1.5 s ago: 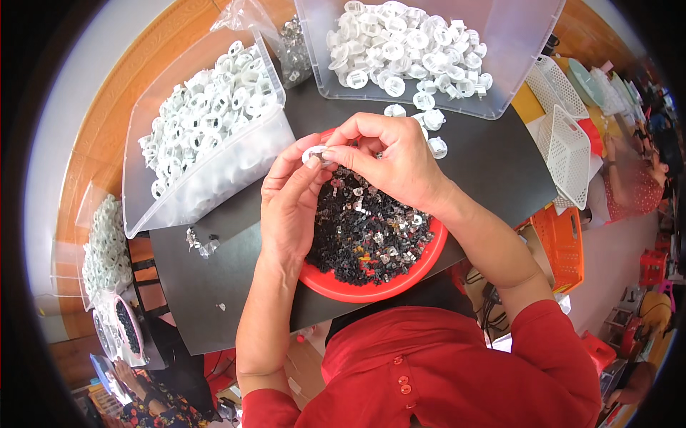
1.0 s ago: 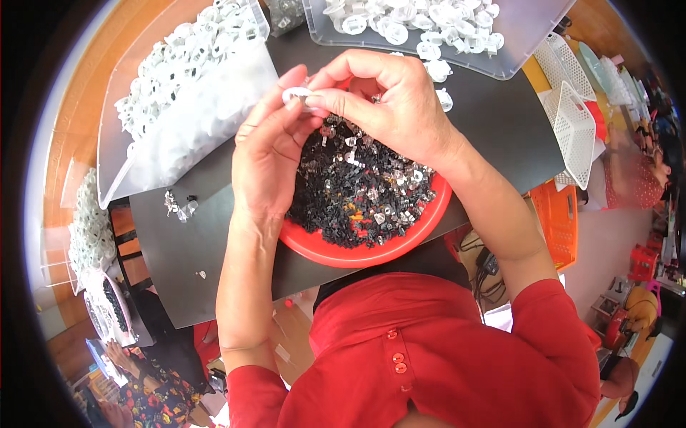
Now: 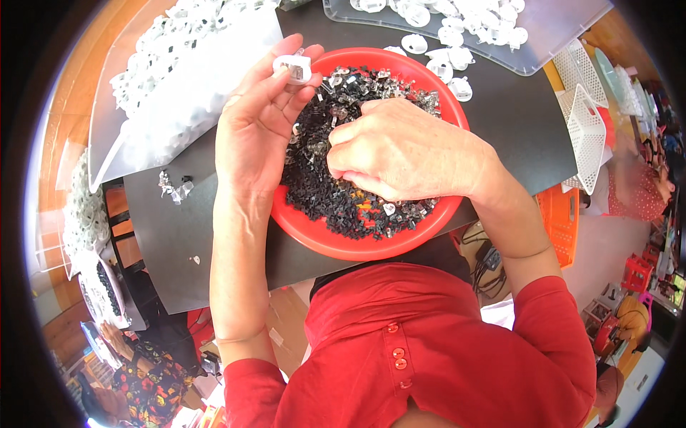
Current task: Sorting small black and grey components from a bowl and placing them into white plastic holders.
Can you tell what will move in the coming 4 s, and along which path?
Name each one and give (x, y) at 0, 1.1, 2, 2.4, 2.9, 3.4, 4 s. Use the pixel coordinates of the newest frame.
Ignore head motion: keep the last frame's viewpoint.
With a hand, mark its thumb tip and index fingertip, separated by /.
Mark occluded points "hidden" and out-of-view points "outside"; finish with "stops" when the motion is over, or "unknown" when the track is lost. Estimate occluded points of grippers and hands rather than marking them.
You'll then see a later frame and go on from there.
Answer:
white round plastic holder: (293, 68) (302, 74) (325, 101) (321, 97) (311, 98) stops
left hand: (281, 71)/(293, 44) (272, 62)/(303, 51) (321, 81)/(334, 88) (321, 81)/(334, 87) (322, 83)/(329, 82) (326, 90)/(329, 90) (321, 87)/(333, 89)
right hand: (354, 177)/(355, 170) (345, 181)/(347, 169) (347, 94)/(332, 74) (344, 93)/(344, 71) (346, 99)/(339, 77) (347, 90)/(354, 80) (353, 89)/(355, 78)

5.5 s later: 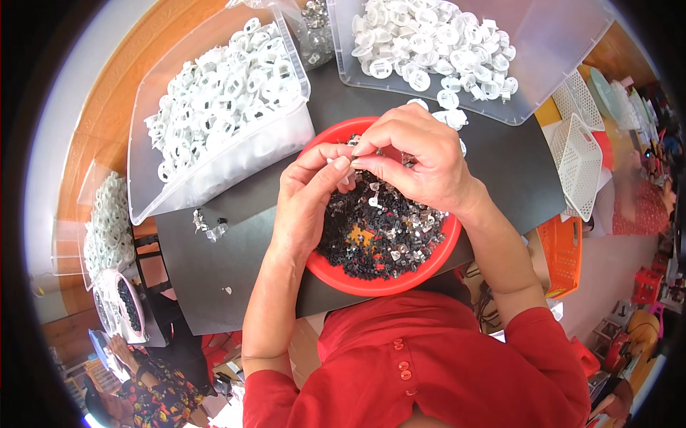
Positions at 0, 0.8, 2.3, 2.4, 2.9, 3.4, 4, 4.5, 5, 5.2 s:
white round plastic holder: (340, 171) (336, 171) (348, 145) (346, 146) (348, 148) (348, 149) (341, 147) (350, 148) (216, 25) hidden
left hand: (343, 158)/(353, 152) (335, 154)/(342, 153) (341, 155)/(346, 130) (339, 155)/(346, 132) (338, 155)/(348, 131) (338, 157)/(346, 132) (339, 162)/(341, 136) (350, 153)/(351, 130) (138, 119)/(225, 53) (162, 152)/(238, 73)
right hand: (364, 165)/(369, 155) (362, 160)/(366, 155) (363, 159)/(374, 154) (362, 159)/(373, 154) (366, 153)/(377, 149) (362, 159)/(370, 154) (356, 157)/(365, 152) (366, 149)/(363, 143) (427, 67)/(420, 65) (410, 87)/(408, 84)

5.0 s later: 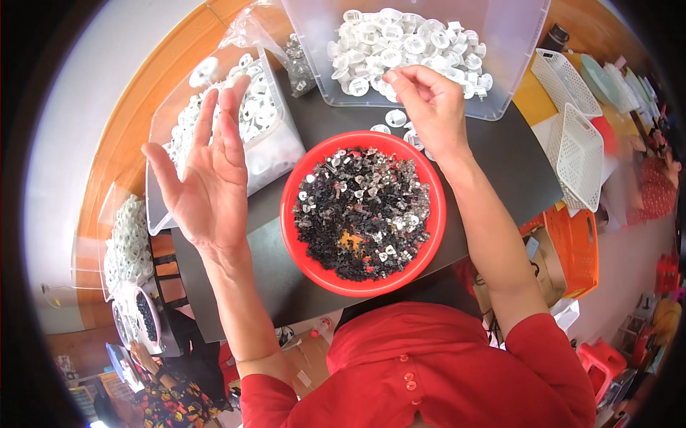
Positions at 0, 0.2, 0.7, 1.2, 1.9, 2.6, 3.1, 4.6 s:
white round plastic holder: (381, 131) (381, 131) (371, 130) (359, 125) (325, 159) (332, 163) (324, 160) (302, 164)
left hand: (152, 146)/(215, 92) (172, 170)/(226, 107) (329, 174)/(333, 167) (327, 166)/(328, 151) (326, 169)/(321, 165) (330, 170)/(330, 146) (318, 163)/(323, 141) (281, 154)/(302, 141)
right hand: (389, 79)/(386, 79) (383, 101)/(382, 99) (386, 129)/(377, 125) (371, 111)/(363, 110) (341, 153)/(341, 156) (344, 153)/(343, 158) (342, 164)/(336, 172) (377, 165)/(378, 160)

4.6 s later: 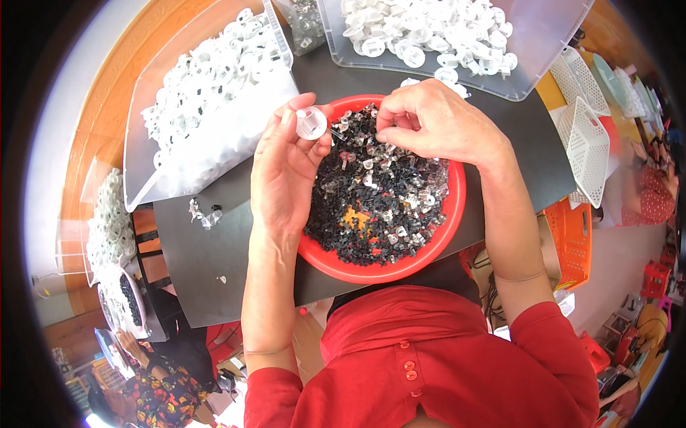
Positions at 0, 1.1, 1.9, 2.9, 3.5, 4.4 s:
white round plastic holder: (311, 123) (315, 126) (317, 130) (319, 133) (326, 145) (323, 138)
left hand: (284, 111)/(308, 98) (288, 111)/(313, 103) (297, 111)/(321, 106) (333, 127)/(334, 113) (323, 122)/(329, 123) (301, 116)/(328, 115)
right hand: (394, 133)/(394, 127) (352, 152)/(352, 145) (355, 158)/(356, 145) (349, 124)/(343, 126) (349, 125)/(350, 124) (351, 125)/(357, 118)

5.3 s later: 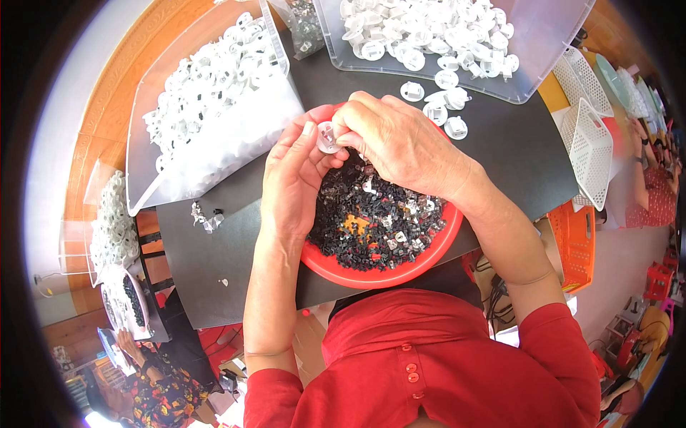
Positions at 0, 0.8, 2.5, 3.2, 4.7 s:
left hand: (307, 121)/(331, 112) (316, 124)/(335, 119) (323, 137)/(326, 108) (316, 137)/(327, 111) (313, 127)/(325, 104)
right hand: (356, 140)/(350, 132) (353, 140)/(351, 135) (342, 126)/(344, 125) (339, 132)/(344, 132) (389, 102)/(391, 98)

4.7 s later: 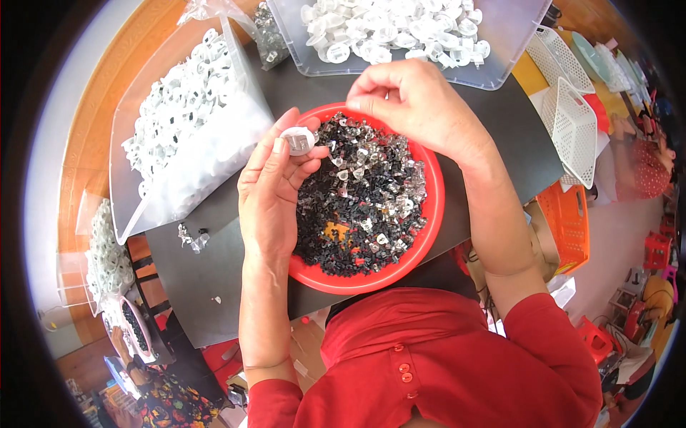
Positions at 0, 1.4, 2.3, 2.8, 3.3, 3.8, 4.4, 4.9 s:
white round plastic holder: (297, 140) (291, 144) (292, 155) (291, 155) (295, 159) (304, 157) stops
left hand: (282, 139)/(293, 113) (254, 141)/(289, 122) (305, 149)/(306, 135) (307, 151)/(305, 139) (294, 142)/(301, 137) (294, 142)/(305, 140) stops
right hand: (356, 103)/(359, 100) (330, 185)/(331, 181) (320, 138)/(321, 148) (317, 140)/(319, 150) (319, 142)/(321, 131) (318, 136)/(317, 130) stops

